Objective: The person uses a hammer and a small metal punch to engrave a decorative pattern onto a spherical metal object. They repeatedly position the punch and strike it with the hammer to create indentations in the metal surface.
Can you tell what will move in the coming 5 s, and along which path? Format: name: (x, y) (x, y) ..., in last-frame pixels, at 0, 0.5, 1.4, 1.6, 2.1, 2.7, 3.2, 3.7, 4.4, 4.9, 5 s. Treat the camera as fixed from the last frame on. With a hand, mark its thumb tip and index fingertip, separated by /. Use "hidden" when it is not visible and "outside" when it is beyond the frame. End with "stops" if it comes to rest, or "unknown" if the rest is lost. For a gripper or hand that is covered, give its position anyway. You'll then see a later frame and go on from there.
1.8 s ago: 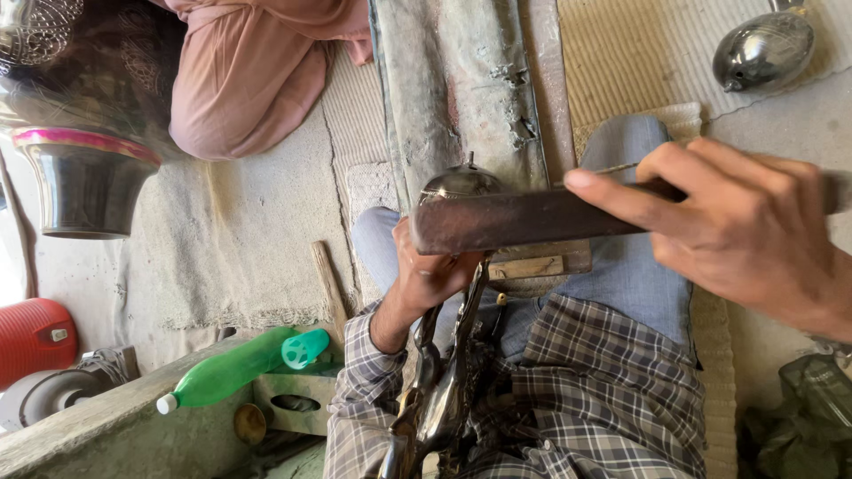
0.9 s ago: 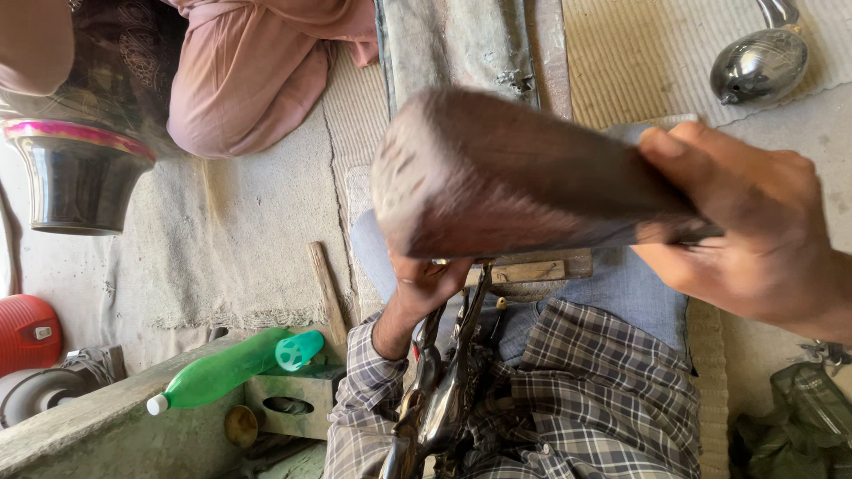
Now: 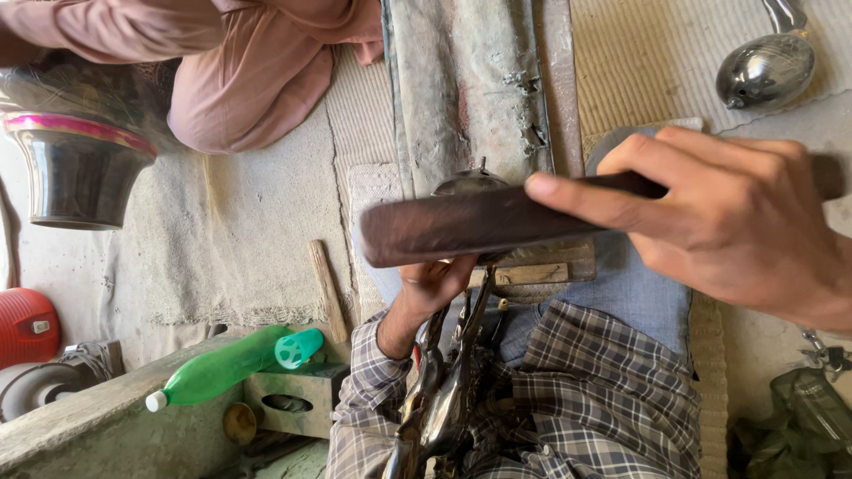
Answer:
dark wooden mallet: (559, 213) (528, 202) (565, 210) (564, 207) (576, 182) (549, 204) (525, 202) (496, 209) (507, 206) (515, 197) (524, 199)
left hand: (475, 257)/(454, 239) (478, 237)/(472, 222) (491, 238)/(488, 232) (489, 235)/(487, 228) (483, 241)/(471, 222) (462, 244)/(401, 227) (483, 251)/(435, 234) (496, 258)/(444, 227) (482, 259)/(462, 207) (496, 242)/(476, 226) (492, 244)/(477, 225)
right hand: (627, 194)/(549, 192) (618, 204)/(568, 149) (666, 177)/(568, 181) (667, 172)/(570, 183) (669, 196)/(648, 131) (655, 178)/(557, 175) (654, 144)/(531, 168) (607, 194)/(509, 154) (637, 188)/(527, 162) (626, 170)/(518, 144) (641, 179)/(530, 158)

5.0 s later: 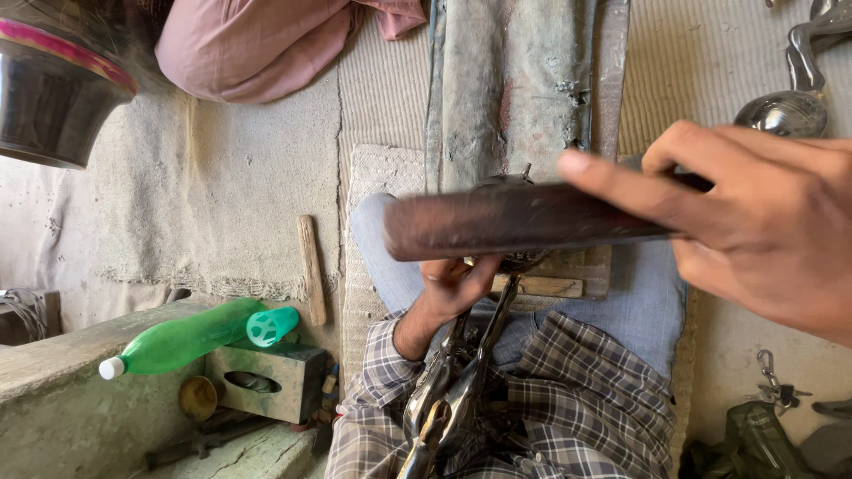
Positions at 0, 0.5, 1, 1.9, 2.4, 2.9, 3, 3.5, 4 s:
dark wooden mallet: (552, 216) (568, 175) (588, 198) (546, 184) (544, 178) (561, 135) (569, 182) (572, 146) (569, 143)
metal punch with red band: hidden (501, 229) hidden hidden hidden (486, 218) (488, 218) (495, 217) (467, 202)
left hand: (499, 252)/(489, 231) (509, 243)/(500, 232) (514, 238)/(495, 224) (506, 237)/(498, 218) (503, 235)/(475, 203) (506, 235)/(488, 202) (506, 226)/(499, 203) (512, 232)/(500, 203) (485, 219)/(460, 181)
right hand: (665, 214)/(574, 178) (683, 211)/(609, 147) (700, 206)/(600, 161) (677, 187)/(571, 154) (668, 186)/(577, 142) (682, 187)/(598, 123) (692, 184)/(589, 138) (676, 184)/(609, 110) (685, 165)/(589, 117)

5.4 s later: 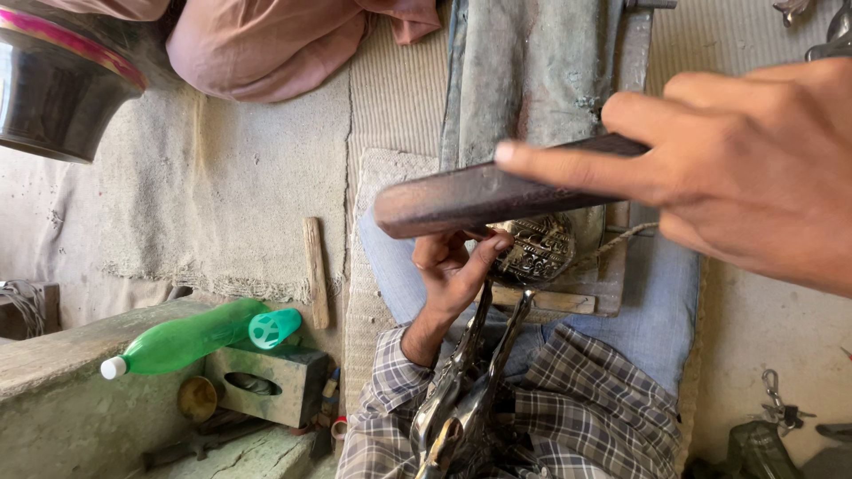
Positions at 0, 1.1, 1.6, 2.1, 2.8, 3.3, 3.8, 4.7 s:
dark wooden mallet: (526, 184) (546, 172) (543, 125) (563, 160) (545, 174) (559, 185) (588, 188) (588, 164)
metal punch with red band: (479, 233) (489, 225) (486, 207) (493, 212) hidden hidden hidden (511, 226)
left hand: (498, 240)/(476, 209) (509, 238)/(469, 207) (507, 226)/(480, 185) (512, 227)/(497, 193) (508, 244)/(491, 187) (516, 246)/(524, 229) (519, 246)/(530, 214) (508, 248)/(519, 223)
right hand: (656, 166)/(523, 158) (676, 162)/(547, 142) (675, 149)/(575, 91) (720, 171)/(585, 125) (664, 201)/(604, 126) (669, 184)/(573, 156) (720, 188)/(613, 148) (712, 184)/(635, 116)

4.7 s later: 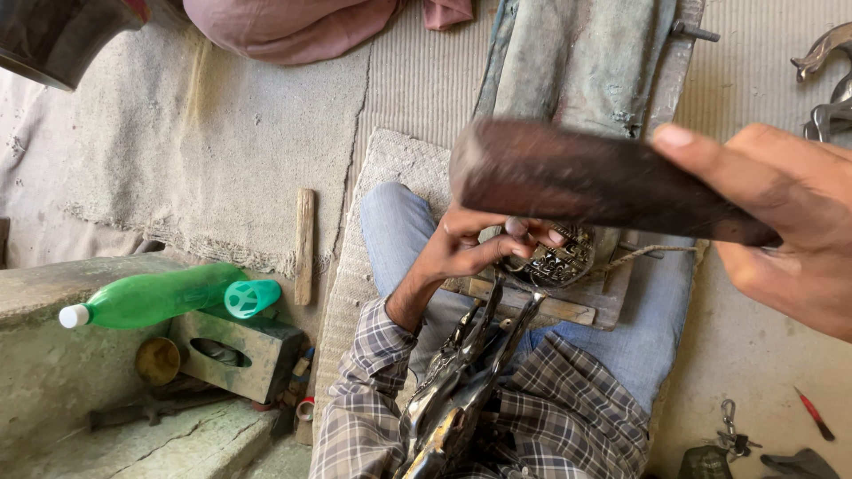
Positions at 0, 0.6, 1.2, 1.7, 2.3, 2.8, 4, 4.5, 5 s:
dark wooden mallet: (610, 182) (616, 178) (765, 190) (705, 295) (770, 329) (683, 258) (769, 268) (698, 253) (774, 277)
metal punch with red band: (519, 232) (526, 223) (569, 204) (614, 229) (606, 234) (605, 239) (607, 242) (607, 241) (605, 231)
left hand: (512, 253)/(528, 230) (526, 239)/(542, 226) (574, 227)/(597, 174) (598, 254)/(661, 215) (583, 256)/(641, 226) (583, 259)/(638, 235) (579, 258)/(637, 236) (581, 256)/(639, 235) (586, 253)/(640, 215)
right hand: (722, 219)/(669, 142) (740, 193)/(646, 143) (701, 283)/(751, 206) (640, 338)/(682, 315) (692, 314)/(748, 296) (671, 302)/(760, 251) (683, 299)/(746, 264) (684, 296)/(758, 245) (691, 288)/(735, 275)

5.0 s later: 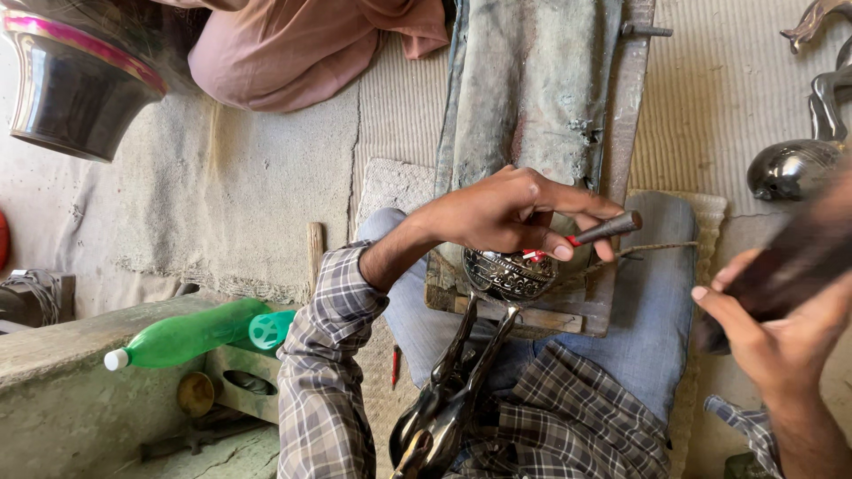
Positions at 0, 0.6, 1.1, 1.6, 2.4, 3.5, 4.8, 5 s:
dark wooden mallet: (792, 263) (747, 287) (817, 278) (683, 217) (725, 193) (807, 225) (671, 195) (689, 176)
metal punch with red band: (591, 234) (552, 209) (571, 223) (571, 226) (576, 228) (584, 219) (555, 218) (559, 213)
left hand: (574, 258)/(624, 214) (545, 241)/(580, 180) (551, 253)/(598, 202) (554, 252)/(596, 211) (554, 255)/(597, 211) (567, 247)/(615, 192) (544, 247)/(574, 209) (543, 243)/(579, 194)
right hand: (703, 282)/(748, 265) (657, 300)/(735, 266) (740, 291)/(766, 282) (713, 272)/(764, 214) (718, 261)/(736, 208) (720, 263)/(754, 250) (744, 250)/(755, 213) (721, 238)/(725, 176)

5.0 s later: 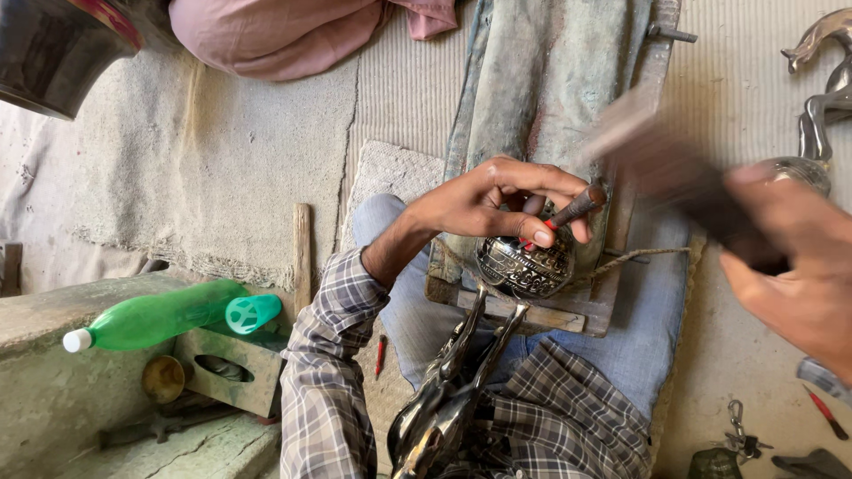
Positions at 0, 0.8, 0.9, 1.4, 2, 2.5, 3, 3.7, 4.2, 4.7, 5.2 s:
dark wooden mallet: (692, 186) (792, 152) (690, 203) (792, 161) (718, 188) (721, 202) (709, 190) (663, 185) (725, 141) (693, 178) (698, 186)
metal punch with red band: (566, 214) (570, 221) (566, 221) (567, 222) (575, 209) (588, 222) (549, 201) (553, 212) stops
left hand: (547, 243)/(588, 196) (548, 242)/(587, 211) (549, 242)/(590, 212) (546, 241)/(592, 211) (559, 237)/(599, 189) (567, 244)/(621, 201) (539, 229)/(572, 183) (542, 238)/(573, 210) (536, 237)/(577, 204) (543, 239)/(588, 210) (540, 240)/(584, 212)
right hand: (716, 249)/(728, 190) (734, 261)/(780, 172) (738, 259)/(783, 174) (756, 242)/(768, 220) (751, 261)/(780, 193) (742, 257)/(770, 212) (740, 238)/(774, 171) (740, 243)/(769, 173) (724, 235)/(759, 126) (756, 233)/(742, 175) (766, 228)/(766, 149)

